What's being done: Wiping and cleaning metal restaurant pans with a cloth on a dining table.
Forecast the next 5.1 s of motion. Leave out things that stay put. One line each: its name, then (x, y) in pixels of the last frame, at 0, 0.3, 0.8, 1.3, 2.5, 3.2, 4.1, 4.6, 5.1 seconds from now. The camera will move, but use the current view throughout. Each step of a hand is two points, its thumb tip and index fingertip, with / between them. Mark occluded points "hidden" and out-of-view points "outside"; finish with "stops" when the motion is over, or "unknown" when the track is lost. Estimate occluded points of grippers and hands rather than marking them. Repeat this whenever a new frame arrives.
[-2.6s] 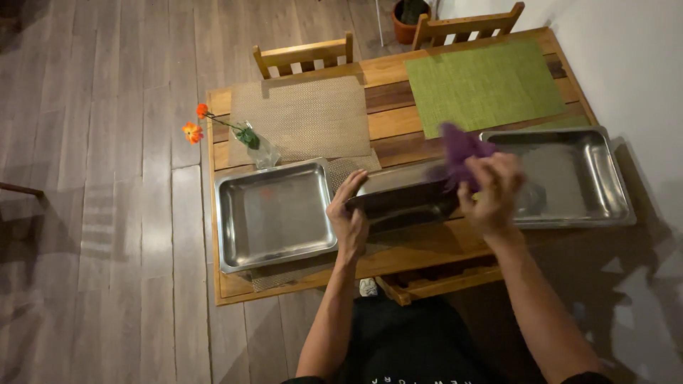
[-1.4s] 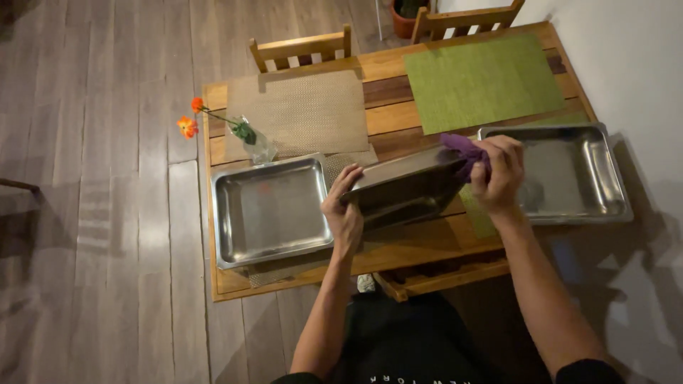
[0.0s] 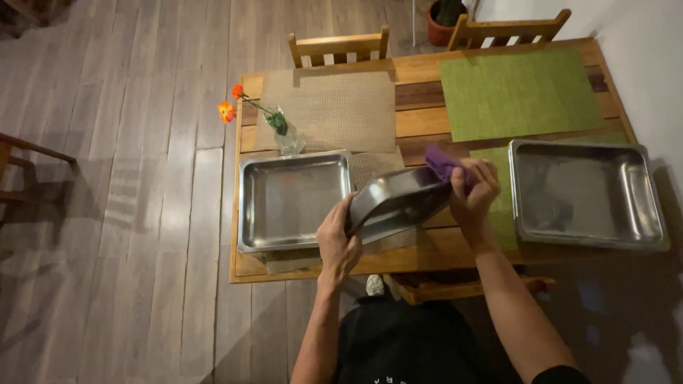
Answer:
purple cloth: (446, 165) (413, 175) (371, 212) (466, 140) (459, 188) (402, 204) (393, 188) (368, 203) (366, 202)
rectangular steel pan: (399, 203) (417, 187) (425, 180) (413, 194) (392, 228) (339, 218) (316, 200) (313, 196) (312, 196)
left hand: (356, 223)/(352, 192) (364, 224)/(359, 191) (379, 216)/(367, 195) (383, 235)/(363, 208) (328, 242)/(320, 230) (275, 235)/(260, 217) (259, 215)/(247, 186) stops
right hand: (455, 170)/(456, 170) (428, 175)/(430, 179) (376, 214)/(384, 208) (478, 129)/(486, 139) (450, 183)/(454, 174) (406, 189)/(408, 187) (399, 184)/(412, 181) (366, 194)/(377, 193) (365, 193)/(376, 188)

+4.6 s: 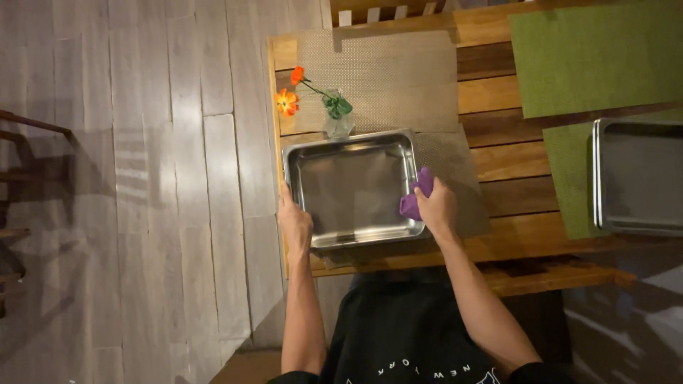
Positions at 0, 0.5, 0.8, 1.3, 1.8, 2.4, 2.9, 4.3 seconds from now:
purple cloth: (416, 196) (416, 197) (423, 196) (525, 202) (636, 226) (612, 228) (610, 229) (586, 226)
rectangular steel pan: (642, 176) (642, 176) (642, 176) (642, 176) (642, 176) (628, 176) (634, 178) (632, 180)
left hand: (295, 211)/(282, 181) (295, 214)/(281, 184) (318, 203)/(291, 183) (502, 210)/(509, 193) (595, 219)/(587, 182) (569, 207)/(556, 182) (574, 207)/(566, 183) (553, 202)/(551, 197)
right hand: (414, 187)/(426, 185) (415, 187)/(427, 181) (420, 189)/(431, 184) (529, 191)/(545, 181) (639, 219)/(654, 214) (610, 223)/(618, 218) (607, 229)/(615, 221) (580, 217)/(589, 219)

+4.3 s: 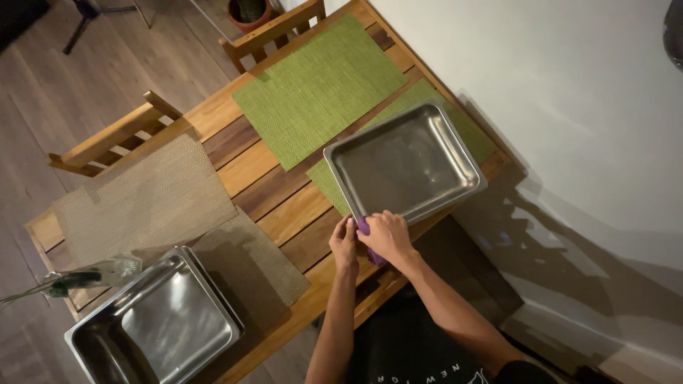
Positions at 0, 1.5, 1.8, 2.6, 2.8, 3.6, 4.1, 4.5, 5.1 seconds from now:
purple cloth: (368, 237) (330, 281) (289, 307) (277, 309) (287, 308) (270, 220) (261, 206) (256, 257) (225, 168)
rectangular steel pan: (404, 167) (327, 181) (269, 203) (234, 236) (240, 232) (277, 217) (269, 224) (259, 223) (256, 228)
left hand: (350, 220)/(352, 214) (325, 251)/(332, 247) (307, 262)/(315, 256) (232, 297)/(217, 267) (246, 293)/(233, 266) (318, 260)/(245, 243) (303, 260)/(228, 246) (299, 278)/(208, 254) (292, 279)/(237, 259)
right hand: (358, 232)/(369, 228) (319, 279)/(336, 271) (276, 310)/(290, 300) (259, 292)/(262, 284) (263, 288)/(268, 281) (259, 209)/(244, 194) (232, 188)/(220, 169) (244, 246)/(233, 244) (218, 157)/(229, 125)

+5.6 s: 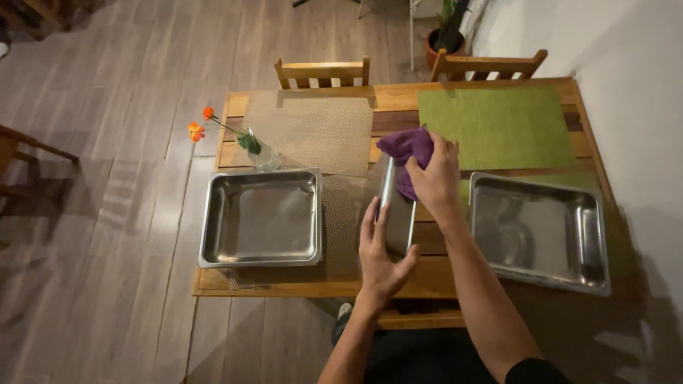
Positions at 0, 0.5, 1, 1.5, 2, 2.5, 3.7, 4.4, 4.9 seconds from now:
purple cloth: (407, 155) (384, 219) (371, 229) (381, 190) (384, 142) (376, 175) (370, 237) (374, 165) (374, 127)
rectangular steel pan: (397, 203) (382, 200) (374, 189) (380, 202) (377, 200) (376, 198) (368, 188) (371, 198) (371, 196)
left hand: (416, 246)/(384, 202) (409, 267)/(373, 211) (389, 248)/(378, 211) (391, 260)/(365, 206) (392, 262)/(364, 207) (389, 255)/(360, 205) (370, 229)/(358, 199) (387, 249)/(357, 201) (388, 252)/(356, 203)
right hand: (412, 158)/(432, 130) (389, 229)/(414, 203) (380, 239)/(401, 216) (389, 192)/(404, 181) (401, 142)/(405, 131) (385, 200)/(406, 168) (377, 244)/(395, 230) (383, 172)/(393, 171) (381, 130)/(391, 130)

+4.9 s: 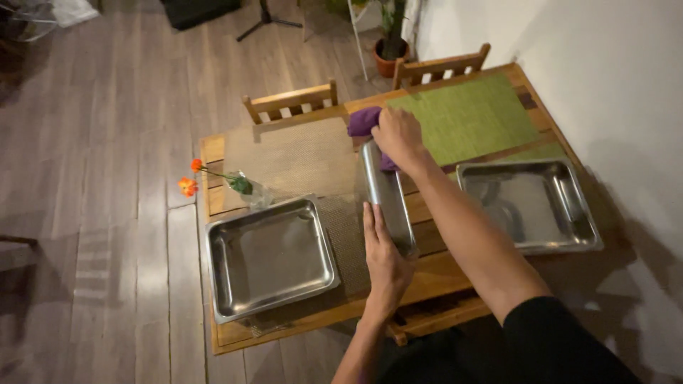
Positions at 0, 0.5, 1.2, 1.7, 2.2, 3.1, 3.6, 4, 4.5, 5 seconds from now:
purple cloth: (367, 126) (356, 188) (393, 199) (392, 215) (392, 226) (399, 199) (378, 233) (415, 187) (414, 179) (390, 185)
rectangular steel pan: (385, 194) (371, 181) (378, 181) (376, 184) (378, 209) (402, 201) stops
left hand: (411, 246)/(374, 204) (396, 231)/(357, 199) (398, 235)/(362, 197) (393, 238)/(376, 203) (385, 250)/(345, 232) (374, 248)/(366, 246) (370, 240)/(354, 240) (368, 240)/(351, 239) (367, 239)/(344, 229) (369, 241)/(345, 230)
right hand: (375, 127)/(384, 126) (372, 188)/(362, 172) (401, 193)/(390, 177) (377, 205)/(371, 195) (400, 223)/(398, 213) (395, 198)/(400, 197) (387, 224)/(376, 221) (421, 179)/(415, 165) (414, 186)/(406, 184) (401, 185)/(392, 187)

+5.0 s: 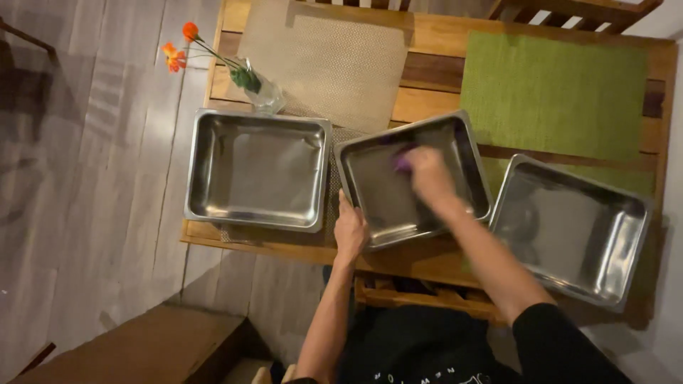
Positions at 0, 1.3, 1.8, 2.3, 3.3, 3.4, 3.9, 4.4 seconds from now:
purple cloth: (404, 161) (408, 162) (363, 201) (417, 216) (348, 172) (348, 169) (369, 221) (366, 214)
left hand: (359, 210)/(338, 190) (359, 204)/(340, 187) (351, 200)/(337, 184) (352, 200)/(338, 186) (351, 209)/(351, 200) (351, 210)/(352, 200) (350, 203)/(347, 189) (345, 193)/(336, 188)
right hand: (416, 166)/(405, 164) (409, 161)/(413, 142) (371, 216)/(361, 200) (415, 212)/(431, 213) (350, 169)/(352, 159) (351, 170)/(354, 160) (377, 226)/(368, 215) (369, 217)/(371, 204)

